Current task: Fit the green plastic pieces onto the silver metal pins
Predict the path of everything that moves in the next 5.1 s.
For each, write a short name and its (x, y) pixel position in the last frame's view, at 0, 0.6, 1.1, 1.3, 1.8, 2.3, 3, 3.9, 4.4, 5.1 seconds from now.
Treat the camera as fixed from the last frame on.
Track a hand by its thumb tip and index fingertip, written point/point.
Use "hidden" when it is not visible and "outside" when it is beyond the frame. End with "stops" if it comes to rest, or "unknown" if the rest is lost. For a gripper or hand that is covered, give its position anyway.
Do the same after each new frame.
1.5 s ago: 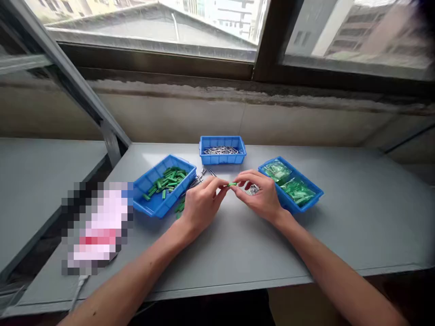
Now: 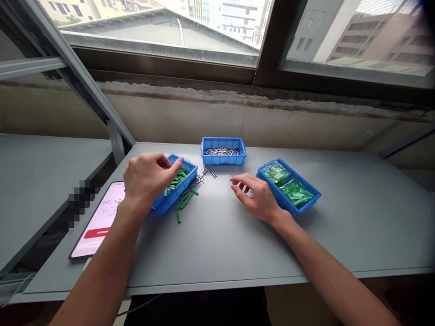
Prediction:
green plastic piece: hidden hidden (231, 182) (234, 179) (227, 185) (227, 185) (231, 183) (230, 183) (228, 183) (181, 158)
left hand: (182, 161)/(170, 170) (214, 180)/(199, 197) (221, 184)/(220, 185) (228, 189)/(227, 182) (225, 188)/(229, 186) (225, 188)/(228, 187) (225, 187)/(229, 184) (226, 187)/(227, 184) (226, 186)/(229, 179) (181, 162)/(178, 164)
right hand: (235, 188)/(231, 183) (197, 225)/(190, 225) (233, 185)/(230, 184) (235, 182)/(230, 177) (230, 189)/(226, 183) (229, 188)/(225, 183) (234, 186)/(231, 183) (236, 186)/(234, 185) (235, 186)/(232, 187) (236, 186)/(232, 178)

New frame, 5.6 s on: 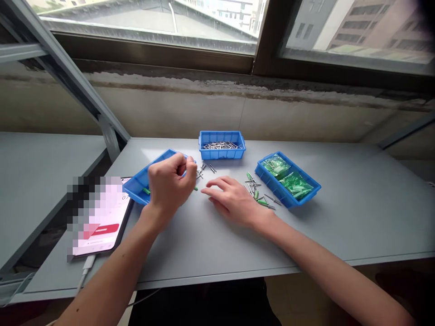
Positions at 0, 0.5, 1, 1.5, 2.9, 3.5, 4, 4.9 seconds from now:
green plastic piece: hidden hidden (232, 170) (227, 184) (227, 182) (227, 180) (228, 179) (194, 154)
left hand: (190, 160)/(179, 179) (215, 177)/(200, 194) (223, 183)/(223, 179) (222, 185)/(224, 183) (223, 184)/(223, 182) (223, 183)/(223, 180) (224, 183)/(224, 180) (195, 161)/(192, 157)
right hand: (214, 198)/(202, 193) (215, 186)/(213, 188) (235, 174)/(229, 172) (230, 185)/(224, 181) (230, 184)/(226, 180) (236, 181)/(229, 180) stops

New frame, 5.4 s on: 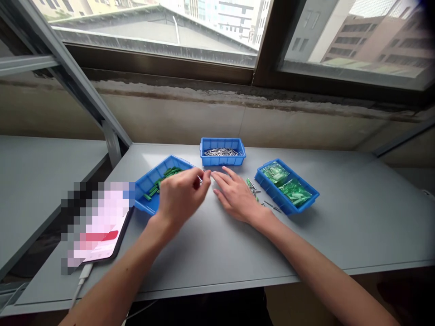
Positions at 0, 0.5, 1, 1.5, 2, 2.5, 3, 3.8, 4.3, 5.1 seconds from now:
left hand: (209, 175)/(203, 185) (236, 203)/(226, 214) (218, 185)/(214, 201) (229, 201)/(219, 217) (226, 189)/(224, 179) (220, 185)/(222, 185) (219, 182)/(219, 177) (232, 194)/(233, 198) (236, 191)/(232, 196) (217, 173)/(221, 192)
right hand: (217, 192)/(211, 177) (217, 198)/(210, 190) (219, 193)/(211, 186) (209, 180)/(205, 180) (232, 183)/(228, 181) (239, 179)/(238, 176) (240, 179)/(235, 179) (234, 179)/(228, 177) (235, 180)/(228, 170) (229, 148)/(228, 144)

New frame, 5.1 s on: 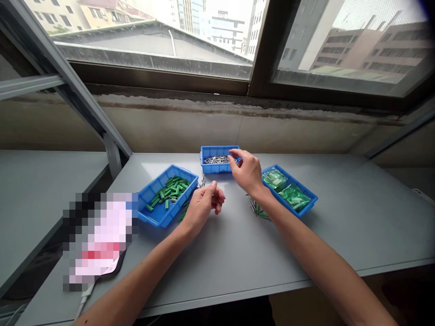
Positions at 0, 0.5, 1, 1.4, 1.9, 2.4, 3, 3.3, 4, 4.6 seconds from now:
silver metal pin: hidden hidden (242, 201) (237, 191) (229, 189) (231, 185) (231, 183) (228, 186) hidden hidden
silver metal pin: hidden hidden hidden (236, 204) (236, 204) (236, 204) (236, 204) (236, 204) (236, 204) (231, 195)
left hand: (219, 181)/(223, 200) (222, 185)/(222, 206) (225, 188)/(223, 207) (226, 190)/(226, 197) (226, 191)/(226, 193) (223, 190)/(223, 191) (224, 188)/(224, 188) (222, 187)/(221, 189) (216, 184)/(218, 200) (226, 195)/(229, 197)
right hand: (230, 156)/(228, 152) (254, 209)/(257, 212) (246, 205)/(249, 207) (241, 195)/(241, 197) (234, 190)/(231, 187) (240, 186)/(237, 183) (241, 182)/(238, 185) (236, 190)/(234, 189) (233, 203)/(237, 201) (239, 196)/(235, 197)

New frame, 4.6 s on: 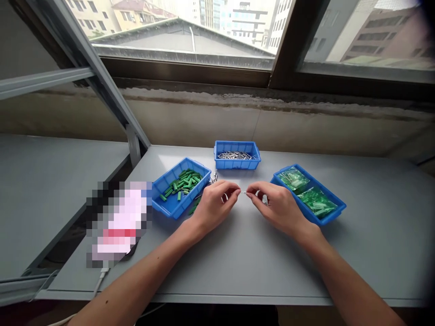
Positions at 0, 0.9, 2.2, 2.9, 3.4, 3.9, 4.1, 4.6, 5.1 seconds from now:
silver metal pin: (244, 192) (245, 184) (245, 189) (253, 169) hidden hidden hidden hidden hidden
green plastic piece: hidden hidden hidden hidden hidden (201, 213) (212, 201) (239, 188) (241, 190)
left hand: (238, 192)/(241, 195) (238, 188)/(238, 187) (249, 199)/(249, 204) (245, 186)/(247, 202) (264, 255)/(251, 259) (252, 303)/(269, 297) (256, 275)/(262, 271) (241, 195)/(242, 186) (238, 192)/(240, 175)
right hand: (252, 194)/(248, 195) (254, 184)/(252, 187) (253, 187)/(243, 181) (260, 161)/(262, 161) (226, 195)/(221, 193) (209, 212)/(204, 215) (218, 200)/(215, 202) (240, 189)/(238, 189) (243, 192)/(239, 189)

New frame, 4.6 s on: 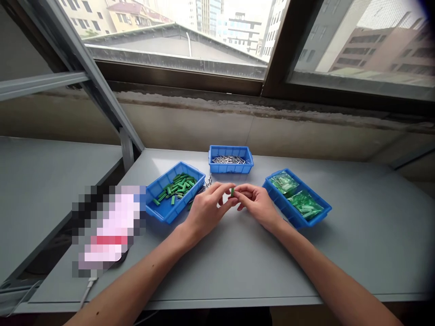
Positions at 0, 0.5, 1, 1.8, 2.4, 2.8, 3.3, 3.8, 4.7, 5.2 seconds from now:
green plastic piece: (232, 192) (234, 194) (233, 190) (234, 189) (232, 188) (234, 183) (234, 185) hidden hidden hidden
left hand: (235, 199)/(236, 190) (232, 196)/(233, 180) (234, 195)/(237, 199) (232, 192)/(238, 190) (229, 190)/(234, 187) (231, 188)/(233, 185) (232, 187)/(234, 186) (190, 170)/(184, 180) (232, 190)/(233, 180) (232, 189)/(234, 187)
right hand: (234, 193)/(232, 193) (236, 195)/(232, 193) (235, 192)/(233, 190) (239, 191)/(232, 186) (236, 190)/(231, 187) (237, 186)/(235, 185) (239, 185)/(234, 185) (233, 193)/(229, 196) (240, 184)/(235, 179) (234, 187)/(233, 183)

